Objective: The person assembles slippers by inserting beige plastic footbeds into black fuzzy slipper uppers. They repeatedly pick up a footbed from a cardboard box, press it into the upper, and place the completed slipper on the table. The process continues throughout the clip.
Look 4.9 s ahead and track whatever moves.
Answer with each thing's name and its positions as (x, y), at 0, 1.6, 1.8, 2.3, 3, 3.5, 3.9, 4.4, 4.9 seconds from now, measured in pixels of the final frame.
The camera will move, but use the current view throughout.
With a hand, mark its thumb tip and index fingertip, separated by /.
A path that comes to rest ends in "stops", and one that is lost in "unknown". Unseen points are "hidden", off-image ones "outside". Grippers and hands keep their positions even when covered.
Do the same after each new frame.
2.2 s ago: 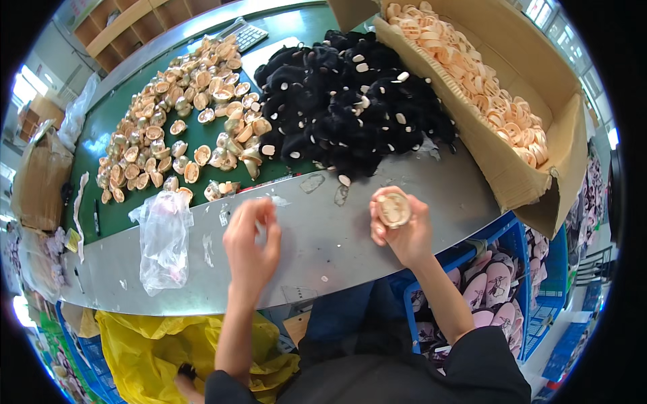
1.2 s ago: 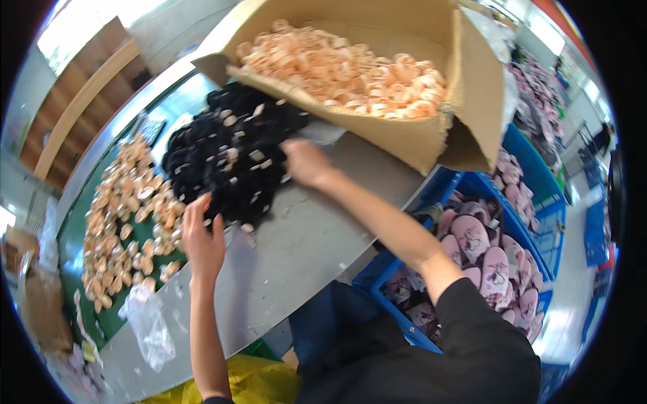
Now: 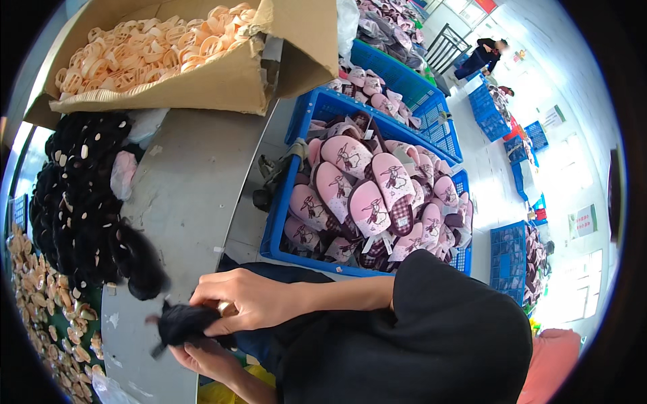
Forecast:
black plush toy with brown horns: (187, 323) (198, 341) (205, 338) (199, 346) (197, 351) (202, 350) (215, 358) (215, 362) (191, 356)
gold and beige plastic shell: (226, 307) hidden hidden (213, 312) (207, 321) (205, 319) (208, 327) (208, 328) (196, 318)
left hand: (179, 339)/(164, 317) (202, 354)/(183, 347) (208, 358)/(192, 350) (191, 367)/(166, 337) (204, 357)/(174, 342) (203, 363)/(179, 335) (215, 373)/(178, 343) (226, 378)/(188, 344) (189, 350)/(180, 341)
right hand: (212, 329)/(197, 308) (215, 330)/(193, 329) (219, 322)/(195, 322) (199, 328)/(201, 325) (192, 342)/(200, 338) (186, 339)/(198, 335) (193, 349)/(194, 342) (198, 348)/(191, 341) (186, 327)/(178, 308)

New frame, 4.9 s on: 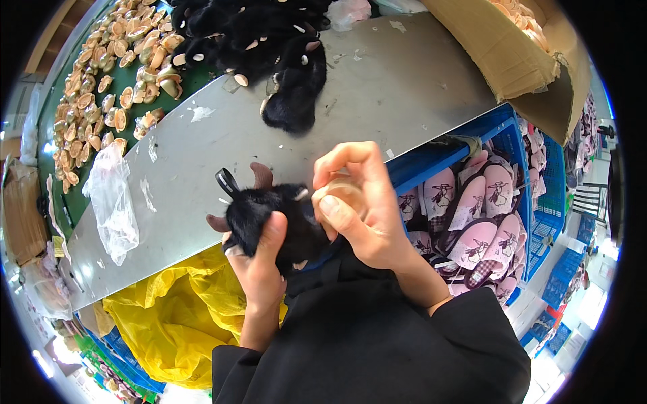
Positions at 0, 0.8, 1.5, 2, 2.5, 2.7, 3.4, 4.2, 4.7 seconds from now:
black plush toy with brown horns: (271, 222) (279, 221) (283, 224) (296, 221) (293, 213) (291, 210) (253, 223) (280, 258) (291, 253)
gold and beige plastic shell: (344, 200) (320, 207) (325, 204) (322, 182) (329, 206) (324, 206) (276, 208) (288, 246) (296, 270)
left hand: (279, 216)/(271, 197) (288, 220)/(282, 198) (291, 229)/(288, 205) (304, 243)/(305, 205) (302, 214)/(298, 198) (303, 211)/(297, 198) (271, 221)/(257, 210) (274, 251)/(255, 247) (294, 266)/(264, 250)
right hand: (324, 198)/(330, 171) (294, 204)/(306, 180) (295, 232)/(306, 192) (298, 196)/(305, 175) (306, 223)/(320, 179) (295, 228)/(314, 175) (268, 208)/(267, 170) (298, 271)/(296, 254) (296, 289)/(295, 252)

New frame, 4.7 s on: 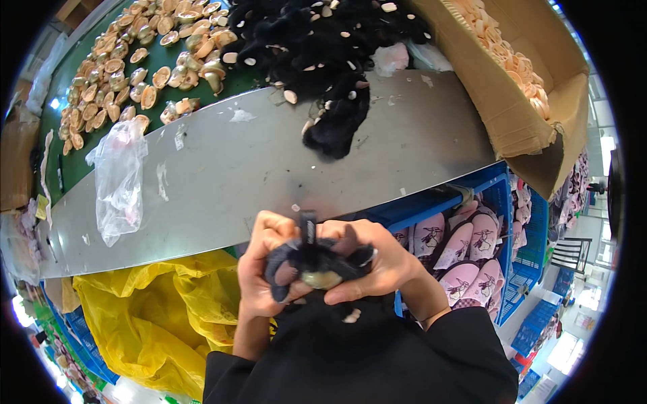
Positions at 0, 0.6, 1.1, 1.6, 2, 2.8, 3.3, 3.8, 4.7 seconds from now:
black plush toy with brown horns: (317, 263) (295, 234) (320, 259) (291, 269) (323, 213) (316, 207) (285, 201) (274, 195) (282, 230)
gold and beige plastic shell: (320, 279) (289, 246) hidden hidden hidden hidden hidden hidden hidden
beige slotted plastic ring: hidden hidden hidden hidden hidden hidden hidden (469, 41) (302, 224)
left hand: (317, 276)/(290, 257) (295, 251)/(277, 228) (308, 275)/(295, 273) (299, 252)/(275, 244) (322, 273)/(261, 188) (307, 228)/(285, 193) (284, 215)/(263, 194) (277, 211)/(261, 185) (317, 231)/(297, 206)
right hand: (319, 296)/(324, 262) (286, 264)/(305, 240) (310, 278)/(329, 254) (313, 267)/(317, 255) (341, 226)/(343, 222) (499, 75)/(502, 56) (449, 47)/(456, 33) (464, 39)/(467, 34) (306, 227)/(307, 204)

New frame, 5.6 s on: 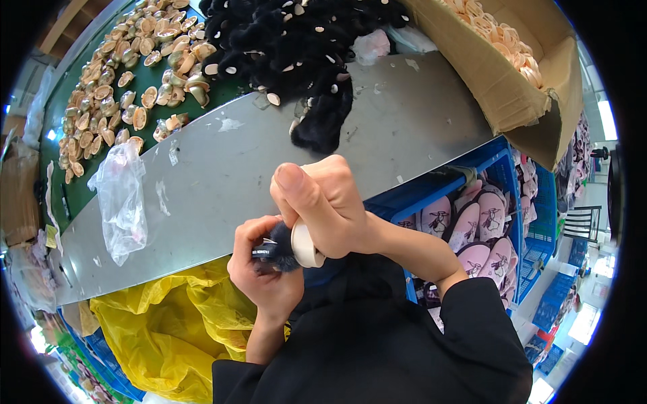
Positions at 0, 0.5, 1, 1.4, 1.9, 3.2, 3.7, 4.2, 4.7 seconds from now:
black plush toy with brown horns: (277, 249) (282, 210) (287, 203) (287, 204) (145, 332) hidden hidden hidden hidden
black plush toy with brown horns: (323, 114) (323, 114) (323, 114) (323, 114) (323, 114) (330, 129) (326, 197) (326, 217) (315, 245)
beige slotted plastic ring: (306, 243) (308, 219) (307, 204) hidden hidden hidden hidden hidden hidden
gold and beige plastic shell: (177, 121) (177, 121) (177, 121) (177, 121) (178, 120) (419, 198) (384, 210) (373, 219) (363, 227)
left hand: (299, 239)/(274, 223) (277, 225)/(274, 220) (296, 215)/(285, 225) (297, 226)/(290, 233) (155, 357)/(155, 355) (333, 132)/(321, 126) (301, 201)/(294, 192) (322, 252)/(323, 210) (297, 235)/(295, 211)
right hand: (286, 177)/(301, 221) (283, 232)/(311, 193) (297, 207)/(304, 185) (294, 164)/(293, 156) (183, 120)/(183, 110) (405, 191)/(401, 197) (347, 208)/(343, 201) (321, 254)/(321, 243) (325, 233)/(326, 227)

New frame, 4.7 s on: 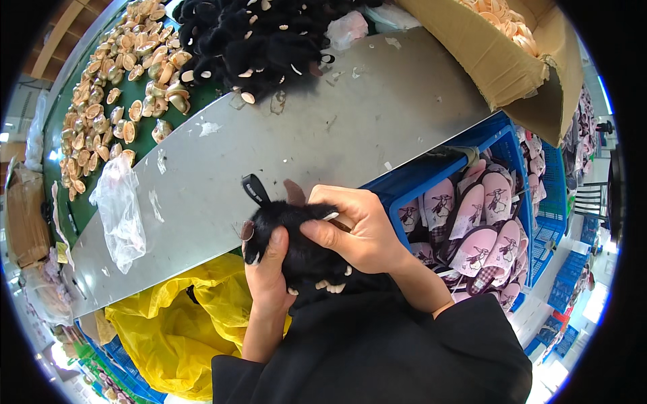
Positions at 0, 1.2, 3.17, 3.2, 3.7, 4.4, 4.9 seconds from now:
black plush toy with brown horns: (296, 242) (270, 232) (284, 232) (284, 229) (283, 220) (287, 242) (293, 226)
gold and beige plastic shell: (342, 222) (366, 216) (320, 218) (318, 216) (309, 231) (320, 212) (319, 200)
left hand: (276, 234)/(277, 209) (284, 223)/(271, 204) (296, 224)/(294, 218) (296, 223)/(294, 216) (286, 229)/(293, 219) (254, 247)/(280, 210) (294, 238)/(301, 213)
right hand: (302, 230)/(305, 223) (339, 219)/(333, 192) (296, 217)/(309, 192) (294, 214)/(308, 190) (289, 258)/(291, 204) (291, 247)/(297, 201) (292, 217)/(305, 188)

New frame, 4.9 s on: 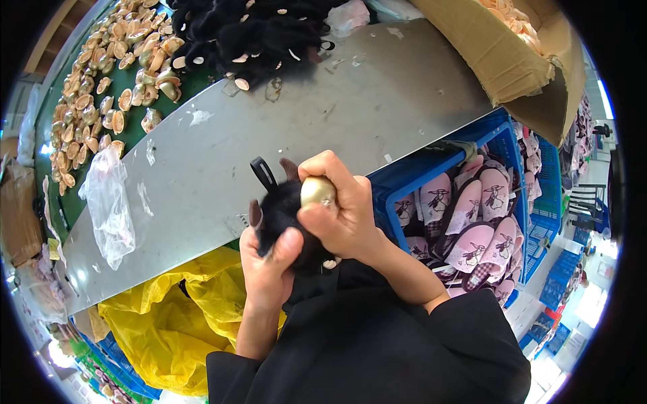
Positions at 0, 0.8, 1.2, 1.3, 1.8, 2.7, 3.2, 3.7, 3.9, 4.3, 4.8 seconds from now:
black plush toy with brown horns: (290, 222) (287, 222) (299, 202) (302, 199) (313, 192) (318, 219) (311, 203) (313, 188) (306, 192) (290, 191) (321, 227)
gold and beige plastic shell: (318, 194) (325, 210) (333, 184) (332, 179) (334, 187) hidden hidden hidden hidden hidden hidden
left hand: (291, 235)/(298, 207) (287, 215)/(291, 201) (301, 202)/(296, 184) (306, 198)/(299, 180) (327, 188)/(311, 168) (314, 227)/(298, 187) (321, 213)/(288, 194) (323, 192)/(295, 193) (312, 193)/(289, 184) (292, 191)/(278, 168) (327, 230)/(296, 214)
right hand: (289, 212)/(302, 180) (296, 216)/(309, 187) (305, 185)/(328, 148) (313, 180)/(326, 149) (329, 179)/(330, 151) (328, 232)/(353, 217) (319, 215)/(335, 197) (320, 194)/(340, 173) (318, 200)/(335, 180) (309, 215)/(324, 182) (329, 239)/(342, 217)

